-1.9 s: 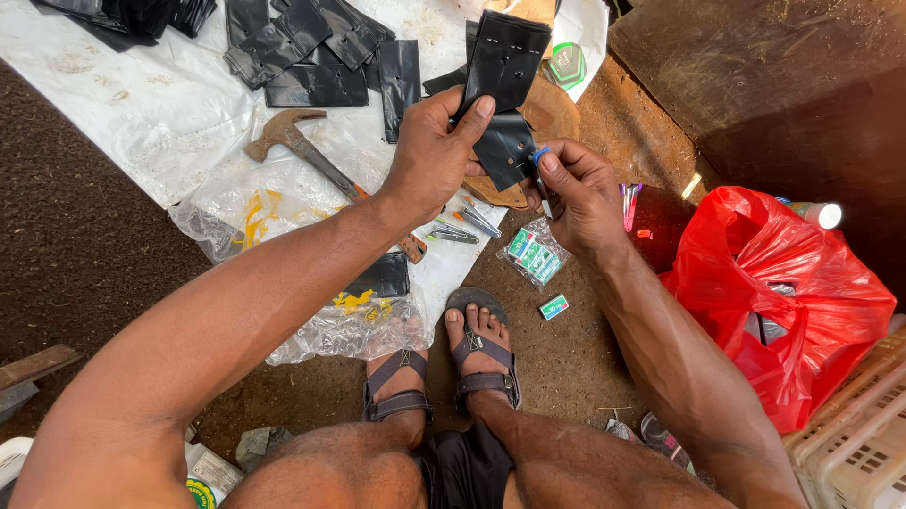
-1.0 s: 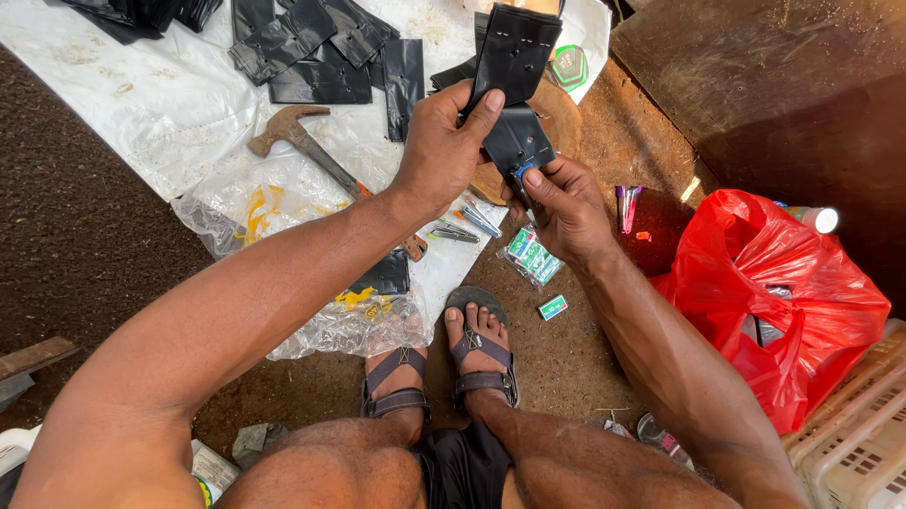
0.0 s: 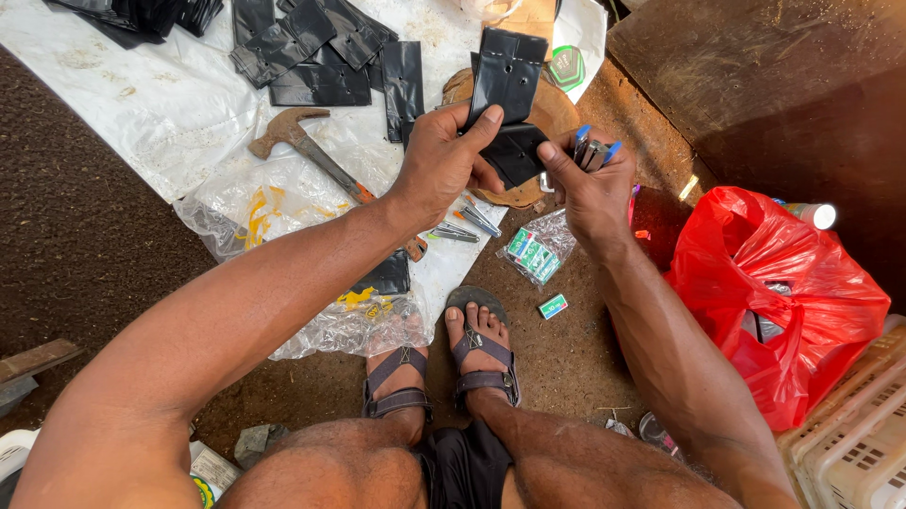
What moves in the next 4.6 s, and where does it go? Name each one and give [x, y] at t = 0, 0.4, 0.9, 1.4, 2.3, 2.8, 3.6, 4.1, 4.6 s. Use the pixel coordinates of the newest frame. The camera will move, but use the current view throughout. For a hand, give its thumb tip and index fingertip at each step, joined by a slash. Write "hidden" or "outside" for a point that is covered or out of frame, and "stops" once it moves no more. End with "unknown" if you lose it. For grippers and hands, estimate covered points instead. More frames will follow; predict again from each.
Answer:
small blue and metal stapler: [593, 153] [594, 150] [527, 188] [529, 184] [546, 178] [543, 169] [524, 192] [527, 193] [594, 155]
stack of black plastic bags: [507, 102] [504, 96] [493, 78] [506, 90] [506, 92] [512, 95] [511, 92] [512, 93] [509, 85]
left hand: [496, 114]/[512, 128] [493, 110]/[504, 125] [482, 93]/[495, 103] [493, 105]/[505, 116] [492, 106]/[504, 115] [498, 112]/[508, 123] [497, 104]/[509, 118] [498, 110]/[508, 124] [499, 116]/[515, 122]
right hand: [540, 147]/[548, 159] [557, 145]/[563, 169] [540, 183]/[522, 175] [536, 175]/[518, 169] [555, 162]/[537, 159] [550, 158]/[542, 160] [526, 181]/[513, 174] [531, 184]/[522, 182] [540, 163]/[558, 132]

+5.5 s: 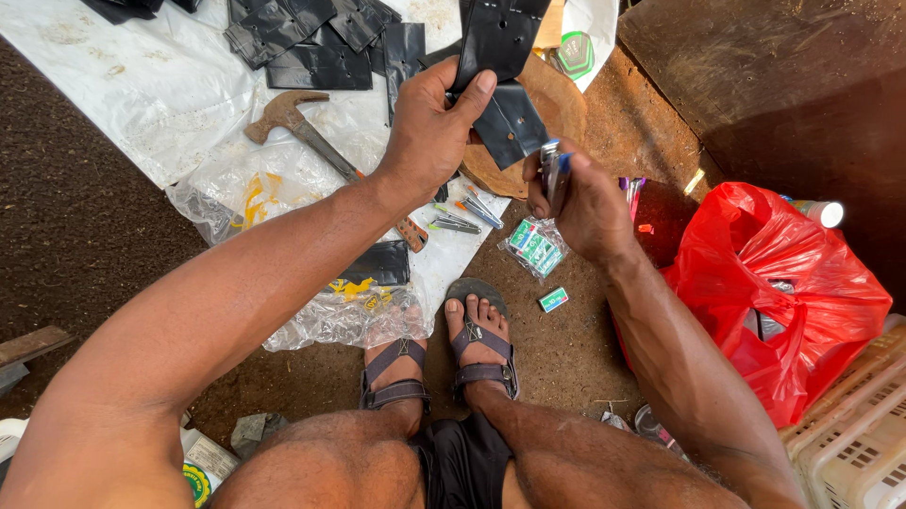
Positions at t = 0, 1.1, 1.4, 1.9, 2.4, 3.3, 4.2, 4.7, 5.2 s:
small blue and metal stapler: [555, 170] [538, 174] [537, 170] [547, 170] [551, 160] [527, 174] [591, 152] [597, 144] [562, 171]
stack of black plastic bags: [500, 65] [514, 76] [518, 80] [518, 81] [519, 84] [522, 77] [517, 88] [518, 88] [503, 67]
left hand: [490, 81]/[506, 81] [502, 87]/[514, 96] [507, 92]/[517, 98] [504, 95]/[516, 96] [506, 99]/[517, 102] [507, 93]/[519, 96] [498, 141]/[520, 116] [505, 101]/[519, 119] [491, 76]/[510, 69]
right hand: [573, 161]/[543, 169] [544, 173]/[532, 158] [540, 172]/[532, 156] [552, 166]/[540, 158] [554, 163]/[548, 152] [530, 177]/[522, 164] [544, 162]/[546, 152] [546, 143]/[551, 146] [579, 161]/[543, 162]

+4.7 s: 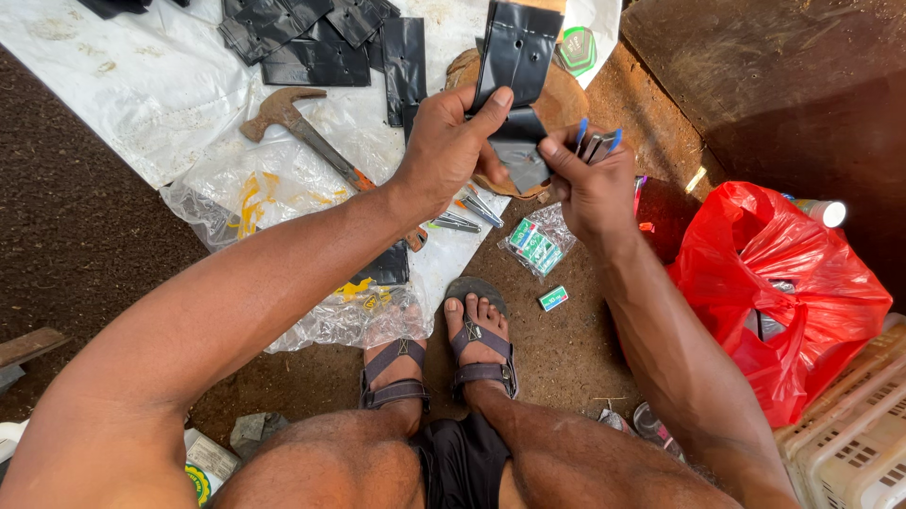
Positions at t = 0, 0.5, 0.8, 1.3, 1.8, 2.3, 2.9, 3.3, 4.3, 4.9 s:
small blue and metal stapler: [596, 144] [561, 171] [537, 182] [539, 177] [542, 175] [555, 174] [555, 172] [535, 190] [583, 158] [488, 195]
stack of black plastic bags: [517, 88] [503, 67] [498, 63] [520, 76] [521, 76] [520, 75] [529, 80] [528, 74] [504, 117] [402, 178]
left hand: [503, 101]/[518, 119] [490, 75]/[509, 69] [481, 68]/[500, 67] [503, 87]/[521, 87] [504, 87]/[524, 87] [500, 86]/[520, 87] [504, 92]/[524, 92] [506, 85]/[525, 86] [513, 139]/[528, 128] [437, 194]/[401, 168]
right hand: [544, 143]/[550, 145] [577, 161]/[542, 162] [553, 173]/[530, 165] [550, 174]/[531, 161] [548, 171]/[533, 163] [562, 171]/[544, 157] [561, 167]/[549, 159] [542, 187]/[524, 175] [594, 158]/[553, 129] [453, 203]/[459, 204]

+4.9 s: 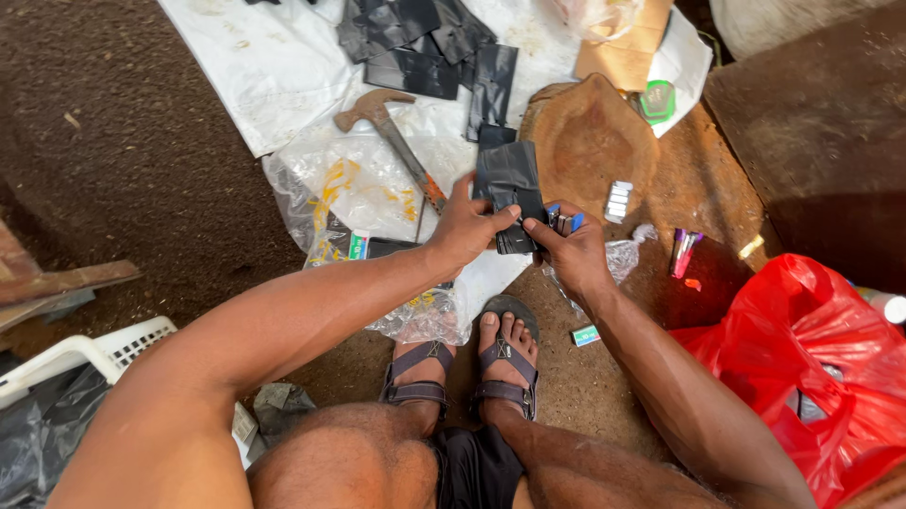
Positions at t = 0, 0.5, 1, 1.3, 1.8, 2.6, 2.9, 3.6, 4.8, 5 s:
small blue and metal stapler: [563, 221] [497, 170] [571, 115] [626, 151] [587, 188] [654, 202] [631, 209] [703, 222] [677, 208] [689, 208]
stack of black plastic bags: [508, 191] [407, 113] hidden hidden hidden outside stops
stack of black plastic bags: [495, 140] [495, 140] [495, 140] [495, 140] [516, 141] [709, 167] [697, 180] [736, 152] [728, 138] [724, 138]
left hand: [514, 210]/[481, 179] [449, 144]/[451, 142] unknown
right hand: [528, 222]/[533, 224] [465, 178]/[470, 169] [547, 106]/[538, 111] [592, 145]/[591, 151] [560, 186]/[561, 192] [627, 187]/[643, 163] [622, 202]/[632, 188] [672, 212]/[673, 185] [623, 204]/[645, 188] [634, 198]/[651, 183]

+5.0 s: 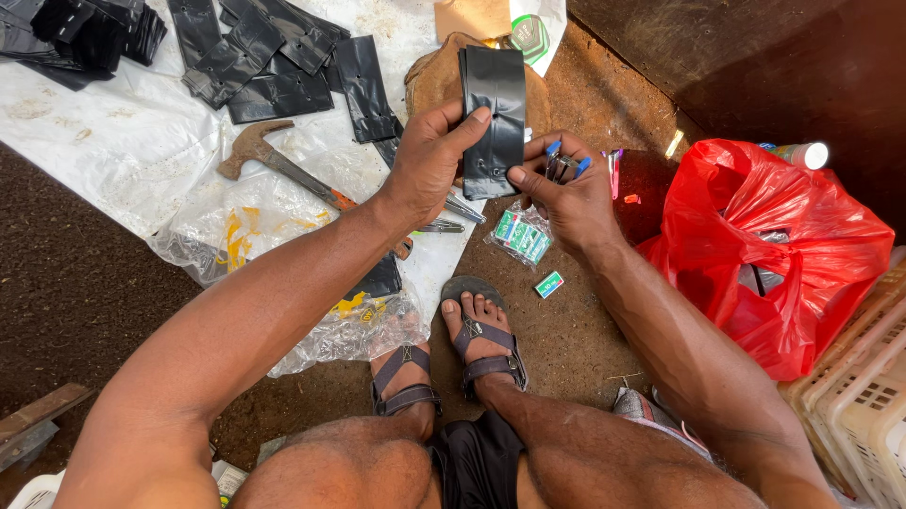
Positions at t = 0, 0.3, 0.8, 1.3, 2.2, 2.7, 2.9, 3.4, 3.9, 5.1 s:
small blue and metal stapler: [565, 164] [555, 178] [608, 155] [597, 155] [584, 159] [580, 161] [583, 151] [595, 127] [564, 155] [545, 192]
stack of black plastic bags: [493, 122] [484, 121] [533, 98] [485, 78] [522, 102] [526, 107] [524, 119] [515, 134] [507, 141] [497, 131]
left hand: [482, 114]/[499, 123] [481, 118]/[473, 111] [481, 137]/[479, 103] [492, 98]/[513, 61] [519, 98]/[549, 79] [507, 159]/[554, 83] [519, 180]/[555, 96] [518, 157]/[534, 112] [503, 183]/[528, 120] [479, 170]/[510, 129]
right hand: [511, 173]/[521, 152] [506, 184]/[532, 137] [558, 138]/[560, 129] [556, 155]/[555, 124] [523, 173]/[530, 141] [527, 174]/[537, 159] [533, 160]/[543, 160] [537, 148]/[543, 141] [528, 163]/[541, 148] [517, 200]/[507, 181]

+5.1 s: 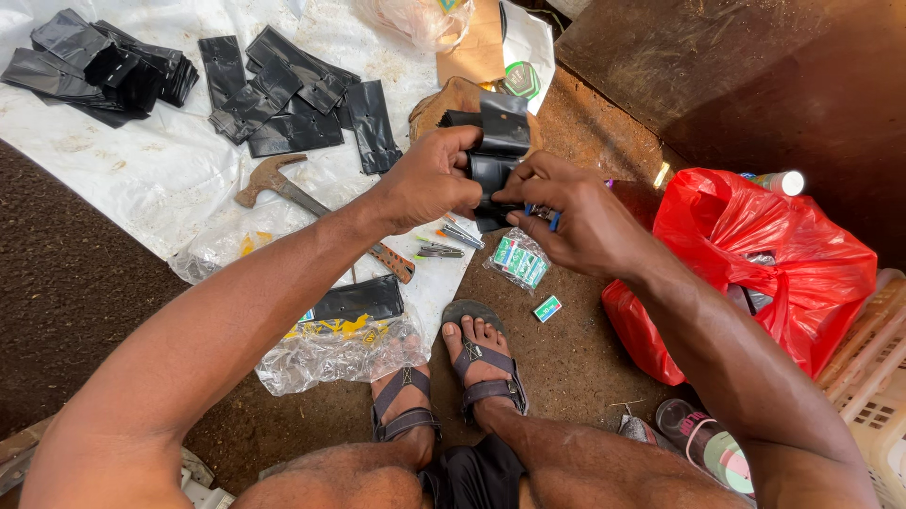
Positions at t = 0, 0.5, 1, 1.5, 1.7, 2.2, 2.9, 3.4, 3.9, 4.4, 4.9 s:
small blue and metal stapler: [541, 215] [544, 200] [548, 201] [560, 186] [562, 179] [567, 181] [571, 161] [536, 213] [554, 181] [557, 170] [533, 224]
stack of black plastic bags: [495, 160] [499, 164] [499, 162] [496, 168] [494, 162] [490, 166] [489, 164] [483, 167] [488, 170] [486, 174] [480, 170]
left hand: [479, 196]/[508, 158] [476, 200]/[504, 167] [477, 196]/[504, 164] [489, 221]/[508, 158] [484, 217]/[507, 151] [477, 210]/[499, 159] [470, 213]/[490, 166] [467, 190]/[488, 165] [479, 214]/[497, 164] [466, 214]/[490, 171] [474, 177]/[487, 166]
right hand: [514, 222]/[505, 205] [511, 223]/[515, 203] [513, 220]/[524, 212] [520, 218]/[534, 210] [521, 204]/[532, 199] [537, 167]/[520, 169] [527, 156]/[528, 144] [502, 214]/[495, 202] [509, 215]/[518, 208] [520, 171]/[520, 159] [502, 224]/[490, 204]

